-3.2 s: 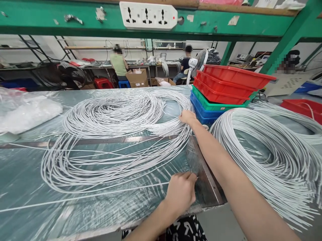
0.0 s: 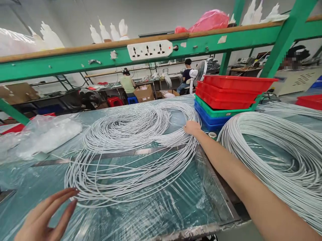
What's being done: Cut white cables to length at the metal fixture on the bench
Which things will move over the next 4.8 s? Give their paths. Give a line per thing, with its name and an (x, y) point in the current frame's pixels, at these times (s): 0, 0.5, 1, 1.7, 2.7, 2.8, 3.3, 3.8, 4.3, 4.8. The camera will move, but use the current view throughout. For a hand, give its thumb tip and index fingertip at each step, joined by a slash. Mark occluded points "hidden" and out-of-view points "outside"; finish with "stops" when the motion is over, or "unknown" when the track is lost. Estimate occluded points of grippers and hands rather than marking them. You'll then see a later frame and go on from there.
single white cable: hidden (35, 217) (64, 231) (111, 209) (121, 197) (120, 199) (112, 205) stops

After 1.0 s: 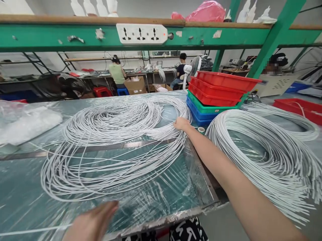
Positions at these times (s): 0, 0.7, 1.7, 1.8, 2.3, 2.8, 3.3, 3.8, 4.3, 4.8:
single white cable: (35, 230) (93, 203) (105, 190) (104, 193) (94, 199) stops
left hand: (123, 209)/(126, 204) (189, 191)/(190, 198) (192, 180)/(190, 191) stops

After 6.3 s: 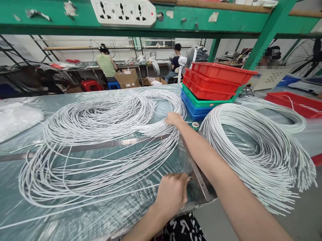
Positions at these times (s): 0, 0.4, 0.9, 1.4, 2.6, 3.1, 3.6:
bundle of cut white cables: (93, 185) (93, 185) (93, 185) (93, 185) (93, 185) (93, 186) (97, 195)
single white cable: (80, 206) (84, 203) (89, 204) hidden hidden hidden hidden
left hand: (185, 179)/(184, 189) (186, 179)/(184, 190) (187, 183)/(182, 194) (60, 161)/(89, 167) (84, 196)/(90, 177) (132, 169)/(131, 155) (124, 192)/(132, 179)
right hand: (166, 119)/(168, 118) (166, 120)/(168, 118) (164, 118)/(166, 120) (86, 199)/(93, 200) (168, 124)/(176, 128) (162, 198)/(170, 202) (147, 180)/(143, 183)

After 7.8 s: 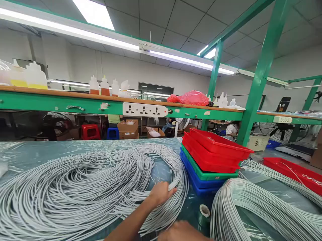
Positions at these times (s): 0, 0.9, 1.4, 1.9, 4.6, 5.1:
bundle of cut white cables: (176, 181) (172, 188) (172, 190) (177, 196) (189, 203) (189, 203)
left hand: (176, 187)/(167, 191) (171, 195)/(162, 196) (172, 198)/(164, 199) (182, 200)/(173, 199) outside outside
right hand: (164, 238)/(160, 240) (167, 179)/(166, 178) (157, 189)/(163, 194) (163, 186)/(167, 195) (153, 214)/(156, 217) (160, 208)/(165, 217)

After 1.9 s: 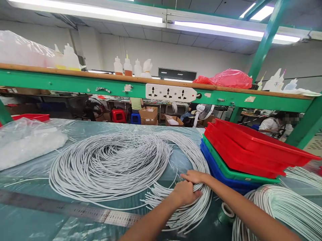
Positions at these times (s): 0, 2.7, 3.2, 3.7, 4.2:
bundle of cut white cables: (197, 185) (213, 198) stops
left hand: (201, 190)/(191, 186) outside outside outside outside
right hand: (181, 172)/(185, 180) (173, 197)/(175, 200) (179, 193)/(184, 202) (179, 194)/(183, 203) (177, 208)/(180, 215)

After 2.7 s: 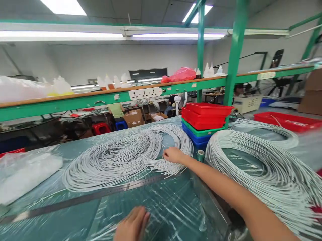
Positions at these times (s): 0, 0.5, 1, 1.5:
single white cable: (101, 236) (145, 222) (157, 211) (165, 213)
left hand: (154, 206)/(152, 217) (200, 201)/(203, 207) (200, 197)/(203, 204) (203, 201)/(207, 208)
right hand: (165, 155)/(167, 157) (169, 154)/(173, 157) (169, 155)/(173, 158) (170, 162)/(172, 164)

